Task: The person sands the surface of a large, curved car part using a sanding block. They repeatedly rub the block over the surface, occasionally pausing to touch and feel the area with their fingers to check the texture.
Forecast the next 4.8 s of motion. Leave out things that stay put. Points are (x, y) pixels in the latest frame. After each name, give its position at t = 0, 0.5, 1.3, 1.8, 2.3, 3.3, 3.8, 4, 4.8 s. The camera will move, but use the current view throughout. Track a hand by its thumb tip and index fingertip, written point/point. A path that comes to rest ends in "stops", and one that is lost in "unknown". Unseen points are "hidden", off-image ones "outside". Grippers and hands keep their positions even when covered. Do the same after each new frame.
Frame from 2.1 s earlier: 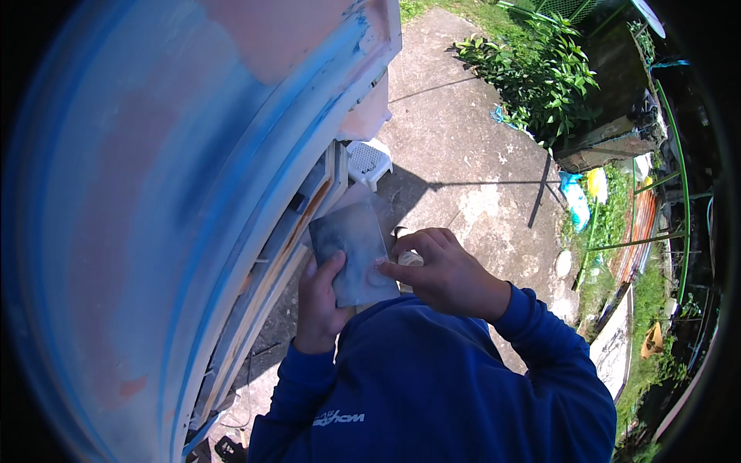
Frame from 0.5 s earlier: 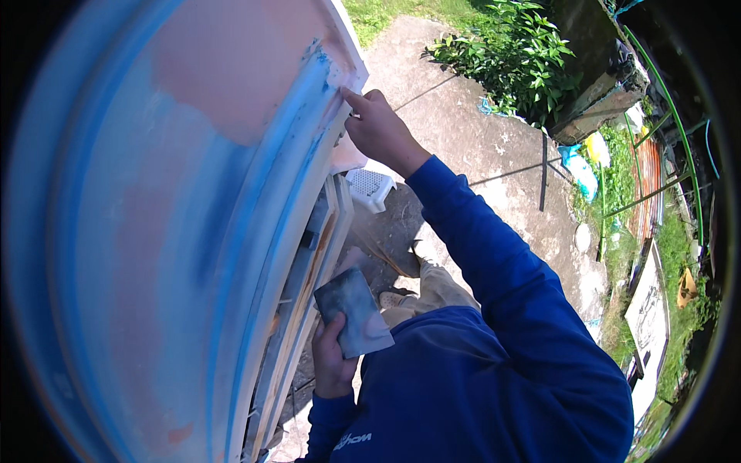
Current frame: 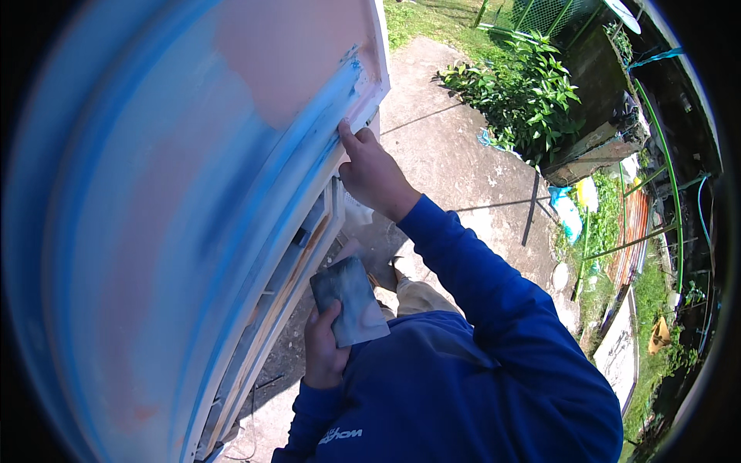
metal putty scraper with pink filler: (350, 302) (349, 284) (344, 313) (341, 318) (351, 307) (445, 264) (449, 238) (451, 219) (452, 202)
plain metal putty scraper: (347, 251) (342, 236) hidden hidden (349, 255) (407, 250) (410, 238) (413, 221) (417, 205)
left hand: (335, 303)/(339, 287) (333, 285)/(337, 269) (329, 314)/(331, 297) (326, 319)/(330, 302) (336, 308)/(341, 292) (441, 277)/(431, 267) (449, 249)/(436, 243) (451, 230)/(439, 226) (454, 213)/(440, 212)
right hand: (348, 163)/(344, 125) (420, 289)/(383, 295) (353, 157)/(346, 126) (339, 179)/(340, 136) (347, 171)/(346, 132) (354, 118)/(318, 153) (380, 73)/(343, 102) (382, 68)/(348, 99) (389, 34)/(365, 67)

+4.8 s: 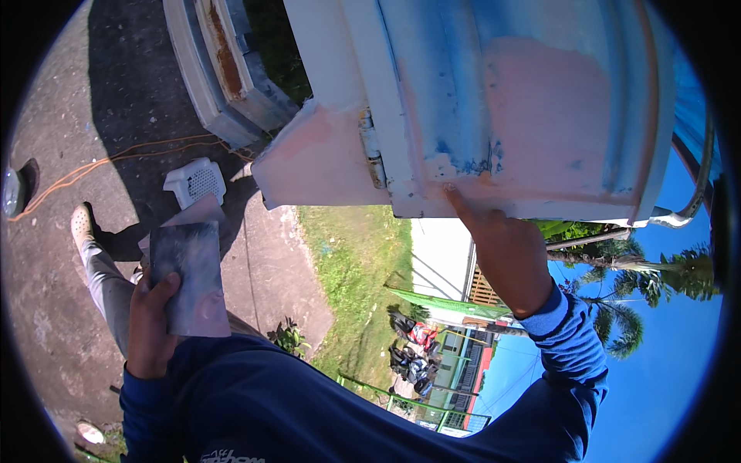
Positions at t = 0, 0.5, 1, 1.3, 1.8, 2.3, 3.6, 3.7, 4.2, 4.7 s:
metal putty scraper with pink filler: (190, 279) (180, 278) (187, 272) (180, 275) (142, 262) (72, 181) hidden hidden hidden hidden
plain metal putty scraper: (203, 214) (191, 208) (200, 204) (196, 205) (169, 185) (142, 102) outside outside outside outside
left hand: (174, 276)/(177, 253) (163, 274)/(168, 255) (169, 270)/(173, 250) (161, 270)/(171, 254) (122, 252)/(130, 237) (55, 157)/(77, 148) unknown
right hand: (488, 228)/(458, 190) (479, 252)/(474, 201) (497, 229)/(483, 190) (504, 220)/(495, 189) (416, 261)/(420, 214) (383, 264)/(408, 211) outside outside (451, 150)/(451, 190) (442, 129)/(445, 176)

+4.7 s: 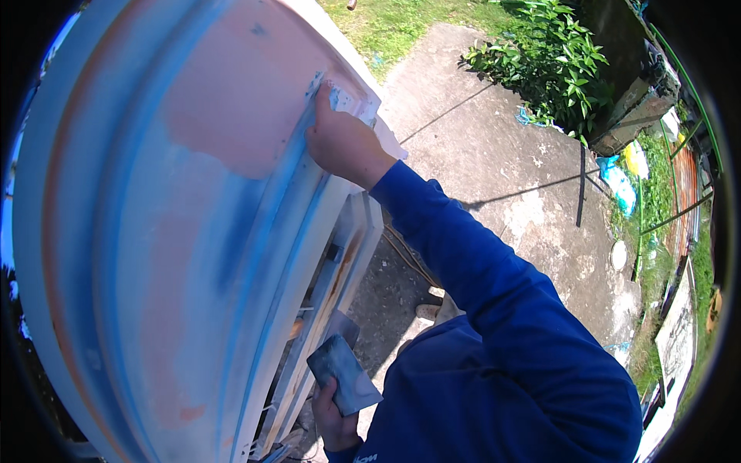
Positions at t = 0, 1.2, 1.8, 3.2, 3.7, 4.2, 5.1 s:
metal putty scraper with pink filler: (344, 375) (342, 378) (345, 378) (477, 335) (486, 328) (489, 323) (479, 320)
plain metal putty scraper: (342, 325) (345, 331) (348, 328) (438, 310) (447, 307) (449, 303) (439, 302)
left hand: (332, 380)/(332, 363) (327, 380)/(325, 365) (332, 381)/(331, 366) (469, 352)/(462, 339) (483, 342)/(470, 333) (484, 337)/(476, 327) (477, 332)/(465, 323)
right hand: (315, 132)/(329, 93) (320, 157)/(311, 119) (311, 171)/(301, 121) (374, 47)/(332, 66) (364, 24)/(329, 56) (341, 37)/(312, 79) (364, 20)/(318, 53)

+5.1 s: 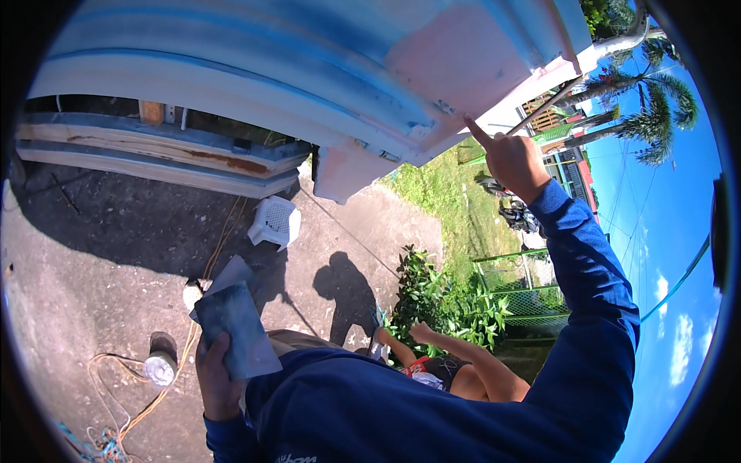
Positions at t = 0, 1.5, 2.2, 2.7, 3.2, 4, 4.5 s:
metal putty scraper with pink filler: (236, 331) (267, 264) (263, 275) (245, 260) (228, 281) (219, 330) (217, 331)
plain metal putty scraper: (235, 274) (323, 268) (324, 283) (354, 271) (361, 284) (495, 137) (499, 136)
left hand: (223, 335)/(223, 317) (266, 274)/(258, 260) (254, 275)/(246, 261) (239, 275)/(225, 256) (211, 282)/(215, 272) (211, 323)/(217, 325) (210, 323)/(215, 326)
right hand: (494, 148)/(469, 115) (332, 303)/(309, 291) (334, 317)/(319, 308) (361, 312)/(332, 305) (389, 294)/(362, 270) (471, 164)/(465, 133) (473, 160)/(468, 131)

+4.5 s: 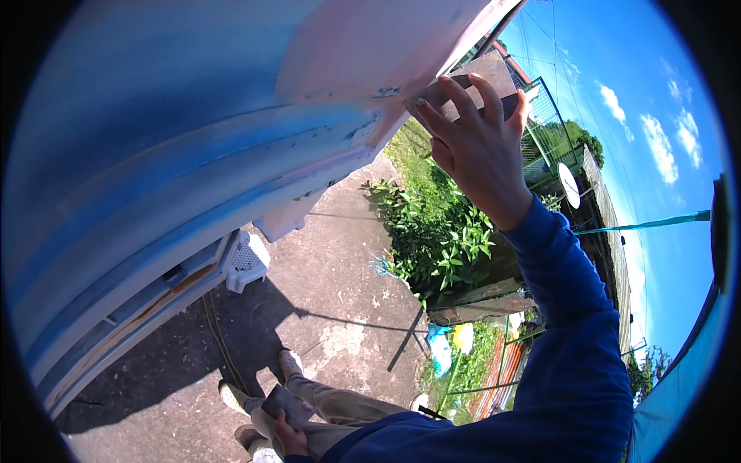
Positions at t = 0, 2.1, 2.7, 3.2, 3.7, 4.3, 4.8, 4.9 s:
metal putty scraper with pink filler: (287, 409) (294, 408) (293, 378) (345, 392) (305, 409) (309, 411) (291, 404) (300, 406)
plain metal putty scraper: (465, 95) (455, 111) (363, 331) (361, 354) (374, 314) (367, 380) (440, 302) (433, 307)
left hand: (278, 410)/(281, 405) (285, 411)/(287, 405) (287, 394)/(275, 376) (345, 404)/(318, 394) (306, 425)/(275, 404) (308, 421)/(275, 404) (294, 417)/(264, 403) (301, 416)/(274, 403)
right hand: (441, 136)/(424, 106) (436, 152)/(427, 117) (381, 349)/(364, 330) (380, 360)/(365, 367) (387, 303)/(361, 254) (377, 384)/(340, 341) (437, 307)/(437, 302) (451, 331)/(453, 326)

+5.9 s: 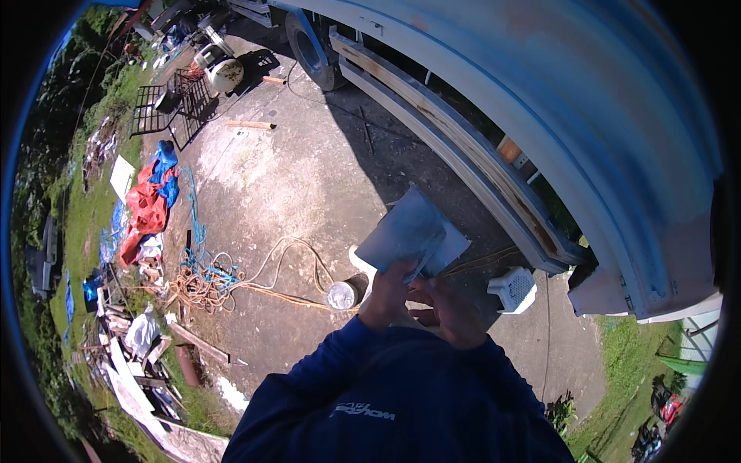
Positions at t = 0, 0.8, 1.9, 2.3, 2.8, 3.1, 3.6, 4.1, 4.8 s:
metal putty scraper with pink filler: (399, 235) (275, 137) (228, 94) (233, 95) (222, 90) (228, 97) (214, 117) (232, 135) (221, 138)
plain metal putty scraper: (440, 247) (270, 117) (222, 76) (224, 82) (220, 79) (221, 88) (207, 109) (215, 109) (198, 117)
left hand: (417, 269)/(418, 261) (287, 139)/(275, 128) (241, 91)/(238, 90) (248, 98)/(242, 92) (237, 83)/(226, 80) (245, 98)/(231, 93) (234, 110)/(223, 108) (227, 138)/(228, 139) (231, 140)/(228, 133)
right hand: (433, 278)/(418, 280) (288, 127)/(273, 116) (233, 82)/(219, 76) (234, 82)/(221, 76) (228, 79)/(220, 77) (230, 82)/(218, 79) (218, 105)/(208, 99) (218, 108)/(218, 112) (211, 127)/(199, 123)

